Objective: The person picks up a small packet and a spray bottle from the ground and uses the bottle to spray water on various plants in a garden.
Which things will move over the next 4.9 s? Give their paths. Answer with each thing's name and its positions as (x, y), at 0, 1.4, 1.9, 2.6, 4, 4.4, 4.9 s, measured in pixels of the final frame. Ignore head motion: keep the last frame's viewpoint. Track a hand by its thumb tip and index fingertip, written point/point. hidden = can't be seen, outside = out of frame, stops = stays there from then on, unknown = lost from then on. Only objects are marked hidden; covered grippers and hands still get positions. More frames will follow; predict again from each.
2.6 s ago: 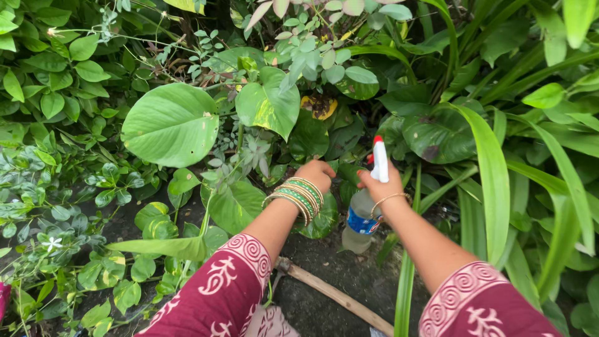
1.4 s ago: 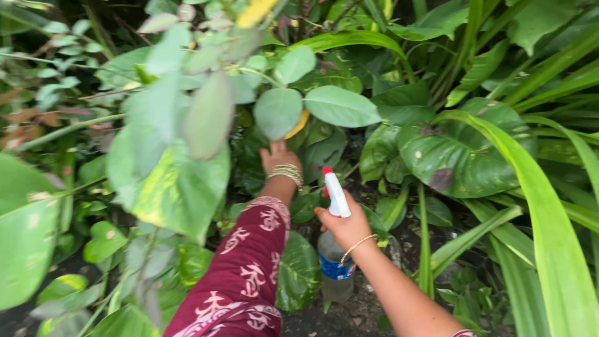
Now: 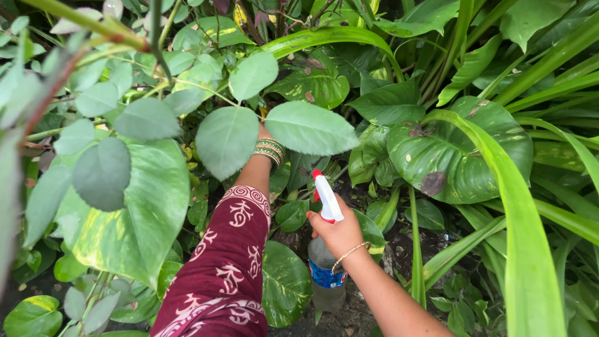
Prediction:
clear spray bottle with red and white trigger: (327, 263) (328, 266) (323, 269) (316, 322) (322, 328) stops
wilted yellow leaf with stalk: hidden (286, 160) (271, 199) (236, 323) hidden hidden hidden
left hand: (265, 114)/(284, 108) (273, 163)/(274, 152) (260, 212)/(261, 200) (221, 326)/(223, 296) outside outside outside
right hand: (309, 216)/(314, 199) (308, 216)/(313, 201) (298, 232)/(306, 209) (317, 325)/(323, 246) unknown

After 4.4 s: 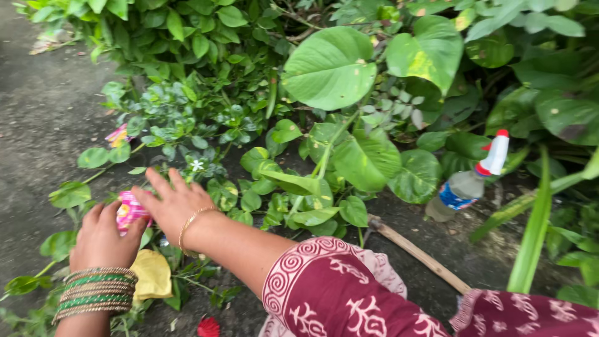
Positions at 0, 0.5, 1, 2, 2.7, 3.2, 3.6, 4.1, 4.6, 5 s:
clear spray bottle with red and white trigger: (461, 190) (461, 190) (461, 190) (461, 190) (461, 190) (461, 190) (461, 190) (452, 182) (468, 179) (464, 179)
left hand: (145, 218)/(116, 199) (296, 94)/(294, 72) (453, 105)/(447, 108) (417, 57)/(416, 26) (416, 50)/(419, 30) (417, 38)/(424, 25) (440, 65)/(435, 64) (435, 113)/(434, 109) (431, 128)/(429, 124) (434, 128)/(431, 123)
right hand: (172, 222)/(132, 190) (307, 92)/(303, 58) (523, 79)/(506, 70) (480, 137)/(478, 123) (468, 111)/(466, 102) (474, 125)/(479, 126) (468, 145)/(465, 145) (468, 151)/(458, 135) (477, 136)/(472, 136) (473, 155)/(467, 138)

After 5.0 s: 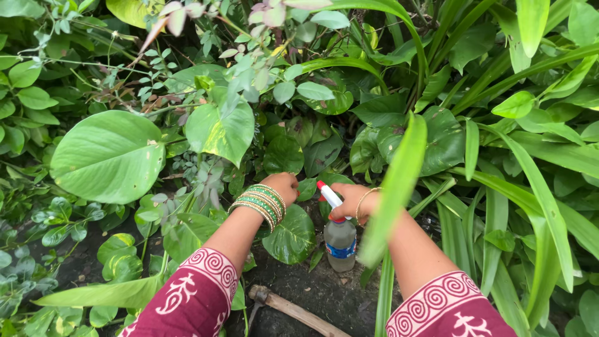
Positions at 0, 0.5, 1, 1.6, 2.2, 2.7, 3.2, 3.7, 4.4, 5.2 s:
clear spray bottle with red and white trigger: (340, 239) (327, 245) (322, 251) (319, 257) stops
left hand: (296, 194)/(296, 187) (294, 191)/(293, 187) (290, 191)/(286, 187) (268, 176)/(267, 163) (174, 159)/(174, 150) (98, 185)/(91, 173) (135, 184)/(68, 168) (96, 193)/(64, 184) (87, 204)/(65, 190) (71, 200)/(42, 176)
right hand: (330, 219)/(326, 199) (323, 215)/(324, 213) (318, 230)/(315, 207) (283, 177)/(274, 145) (225, 184)/(213, 155) (190, 196)/(204, 186) (172, 216)/(189, 185) (188, 203)/(195, 183) (198, 198)/(198, 182) (209, 187)/(199, 183)

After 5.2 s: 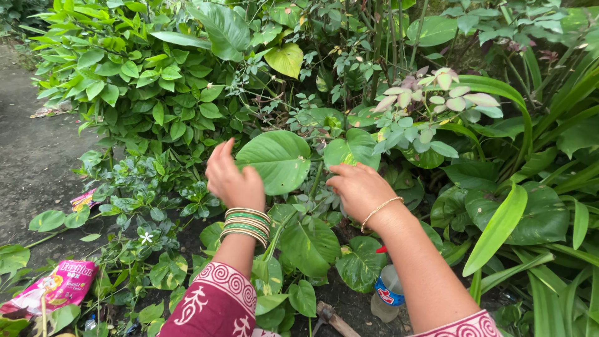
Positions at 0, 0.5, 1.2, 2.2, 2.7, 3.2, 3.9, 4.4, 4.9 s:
clear spray bottle with red and white trigger: (389, 288) (389, 288) (396, 286) (430, 304) (433, 306) (433, 306) (438, 295) (426, 279) (424, 287)
left hand: (245, 170)/(236, 147) (365, 211)/(372, 194) (374, 248)/(383, 237) (387, 246)/(398, 214) (384, 228)/(393, 207) (398, 241)/(407, 222) (397, 239)/(404, 220) (412, 226)/(416, 203) (506, 239)/(534, 224)
right hand: (340, 191)/(331, 185) (386, 191)/(384, 186) (410, 256)/(410, 242) (439, 275)/(448, 268) (500, 210)/(504, 181) (477, 256)/(462, 227) (439, 253)/(440, 247) (418, 236)/(421, 231) (409, 229)/(412, 211)

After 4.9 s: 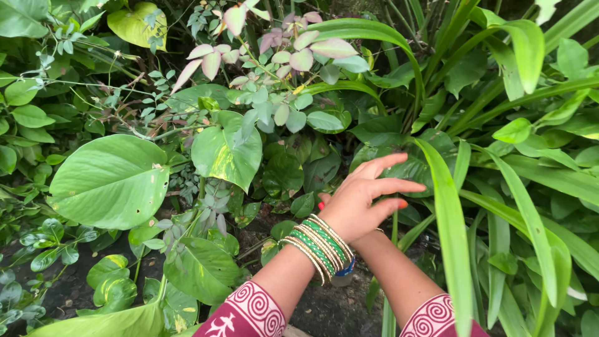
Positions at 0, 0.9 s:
clear spray bottle with red and white trigger: (344, 270) (336, 259)
left hand: (398, 207)/(419, 184) (302, 185)/(313, 175)
right hand: (319, 211)/(319, 189) (377, 196)/(402, 170)

